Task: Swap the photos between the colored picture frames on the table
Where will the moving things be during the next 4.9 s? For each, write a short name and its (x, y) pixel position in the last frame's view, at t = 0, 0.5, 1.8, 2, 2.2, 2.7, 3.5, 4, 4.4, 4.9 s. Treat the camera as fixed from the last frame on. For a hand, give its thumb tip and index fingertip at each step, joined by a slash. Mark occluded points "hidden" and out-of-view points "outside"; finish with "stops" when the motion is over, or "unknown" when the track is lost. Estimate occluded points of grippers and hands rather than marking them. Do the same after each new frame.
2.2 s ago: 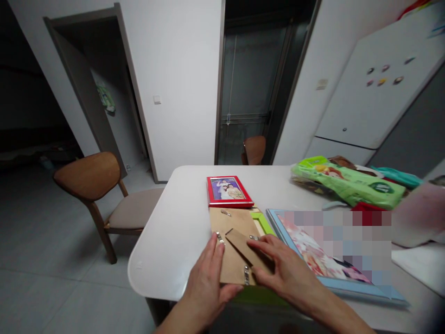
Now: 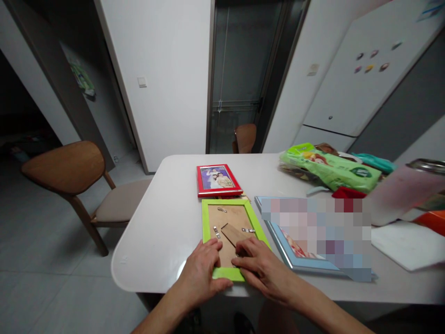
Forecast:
lime green picture frame: (235, 237) (232, 238) (237, 236) (243, 229) (269, 217) (319, 226) (308, 228) stops
brown backing board with stand: (235, 238) (232, 239) (237, 236) (242, 227) (260, 214) hidden hidden hidden hidden hidden
large red picture frame: (218, 178) (218, 178) (218, 178) (218, 178) (218, 178) (218, 178) (220, 175) (210, 196) (215, 206) (228, 260)
purple wedding photo with cream back: (218, 178) (218, 178) (218, 178) (218, 178) (218, 178) (218, 178) (220, 174) (211, 194) hidden hidden
left hand: (229, 289)/(223, 269) (231, 289)/(222, 271) (230, 281)/(225, 267) (234, 268)/(225, 264) (267, 271)/(261, 263) (307, 239)/(290, 216) (225, 208)/(224, 204) (209, 206)/(213, 206) (215, 251)/(219, 238) (234, 307)/(248, 295)
right hand: (241, 267)/(234, 269) (223, 238)/(218, 238) (263, 207)/(258, 206) (276, 221)/(262, 219) (266, 228)/(253, 229) (334, 212)/(324, 206) (229, 192)/(228, 186) (210, 215)/(210, 210) (250, 215)/(239, 198) (262, 256)/(253, 233)

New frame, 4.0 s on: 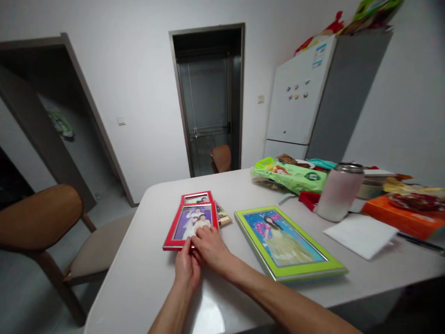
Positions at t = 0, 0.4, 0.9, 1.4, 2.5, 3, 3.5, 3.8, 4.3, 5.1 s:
large red picture frame: (193, 225) (196, 238) (219, 295) (213, 282) (216, 276) (212, 276) (213, 277) (213, 277) (213, 278) (219, 277)
brown backing board with stand: hidden hidden (221, 297) (222, 280) (218, 275) (209, 274) (211, 277) (210, 278) (210, 276) (167, 277)
purple wedding photo with cream back: (194, 224) hidden hidden hidden hidden hidden hidden hidden hidden (217, 275)
left hand: (192, 238)/(195, 237) (198, 288)/(201, 273) outside/(238, 332) outside/(235, 315) (220, 330)/(211, 319) outside/(214, 319) outside/(211, 322) outside/(210, 322) outside/(211, 322) (159, 270)/(158, 265)
right hand: (193, 247)/(193, 242) (220, 243)/(213, 227) (245, 282)/(235, 258) (232, 267)/(231, 259) (223, 263)/(219, 264) (215, 302)/(210, 306) (191, 263)/(193, 267) (202, 245)/(203, 246) (215, 283)/(213, 267) (221, 260)/(220, 246)

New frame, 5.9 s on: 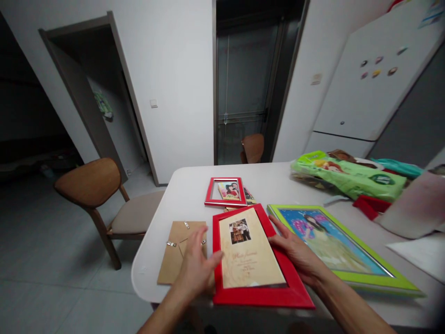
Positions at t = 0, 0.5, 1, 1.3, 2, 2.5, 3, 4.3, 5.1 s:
brown backing board with stand: (182, 251) (182, 251) (182, 251) (182, 251) (182, 251) (182, 251) (182, 251) (248, 252) (247, 251)
purple wedding photo with cream back: (248, 249) (211, 238) (210, 250) (211, 249) (244, 244) (250, 250) (247, 253) hidden hidden
left hand: (216, 253)/(207, 228) (203, 242)/(201, 219) (188, 263)/(191, 245) (202, 274)/(203, 249) (221, 242)/(213, 227) (231, 280)/(227, 250) (214, 286)/(211, 250) (251, 290)/(242, 253) (253, 308)/(240, 263)
right hand: (266, 234)/(269, 217) (265, 235)/(264, 218) (265, 242)/(261, 232) (230, 241)/(229, 231) (255, 233)/(250, 220) (258, 229)/(249, 224) (253, 235)/(255, 230) (265, 265)/(253, 251) (257, 244)/(256, 242)

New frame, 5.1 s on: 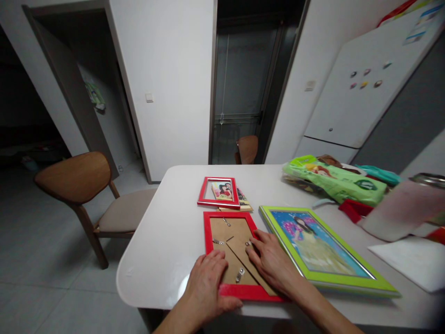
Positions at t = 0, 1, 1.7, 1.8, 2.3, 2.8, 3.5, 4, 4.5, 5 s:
large red picture frame: (238, 253) (236, 252) (238, 254) (237, 254) (237, 254) (236, 255) (255, 226) (318, 237) (321, 240) (321, 240)
brown backing board with stand: (238, 253) (235, 251) (236, 253) (236, 253) (235, 253) (235, 254) (244, 221) hidden hidden hidden
purple wedding photo with cream back: hidden hidden hidden hidden hidden hidden (256, 226) (314, 234) (319, 239) (319, 239)
left hand: (242, 311)/(231, 265) (235, 311)/(227, 273) (235, 312)/(225, 286) (235, 312)/(225, 285) (233, 311)/(225, 284) (238, 316)/(228, 277) unknown
right hand: (248, 246)/(246, 243) (232, 259)/(222, 251) (215, 240)/(213, 244) (215, 240)/(214, 244) (216, 237)/(214, 242) (226, 216)/(226, 220) (271, 235)/(258, 234) (334, 224)/(327, 226) (265, 202)/(263, 194) (233, 193)/(237, 200)

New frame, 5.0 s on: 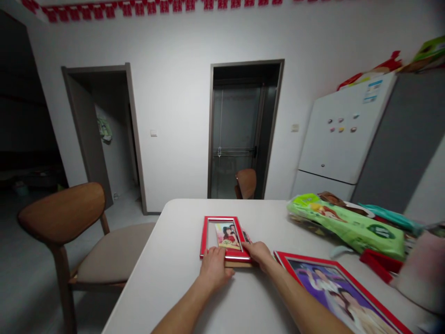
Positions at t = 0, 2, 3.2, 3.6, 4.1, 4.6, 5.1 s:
small red picture frame: (225, 238) outside stops
small brown backing board with stand: (236, 260) outside outside outside outside outside outside
small photo with white back: (229, 237) (232, 300) (227, 311) (227, 311) (232, 332) (230, 331) (235, 330)
right hand: (241, 239)/(245, 248) (258, 326)/(250, 302) outside/(246, 328) outside outside/(247, 331) (242, 332)/(238, 311) (265, 328)/(258, 303)

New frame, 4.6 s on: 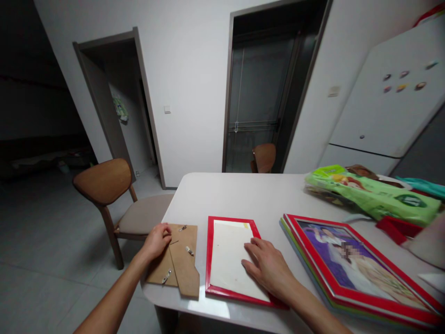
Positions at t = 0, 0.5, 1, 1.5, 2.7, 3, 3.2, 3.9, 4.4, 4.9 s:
small red picture frame: (241, 258) (241, 258) (241, 258) (241, 258) (250, 256) (247, 249) stops
small brown backing board with stand: (174, 256) (173, 254) (173, 254) (173, 254) (173, 254) (173, 254) (173, 254) (176, 256) (182, 249) (246, 249)
small photo with white back: (238, 258) (242, 258) (247, 254) (248, 257) (248, 259) (246, 251) (244, 247) (246, 250) (246, 250) hidden
left hand: (173, 236)/(173, 234) (229, 254)/(219, 233) (232, 250)/(223, 233) (230, 255)/(223, 233) (249, 299)/(243, 264) (250, 289)/(242, 264) (245, 281)/(241, 263) (169, 284)/(167, 259) (176, 277)/(174, 253) (238, 269)/(231, 245)
right hand: (247, 259)/(246, 248) (266, 258)/(263, 245) (270, 259)/(269, 251) (251, 239)/(250, 226) (265, 309)/(250, 267) (259, 288)/(251, 261) (256, 269)/(252, 257) (204, 291)/(202, 272) (202, 275)/(194, 253) (268, 270)/(260, 255)

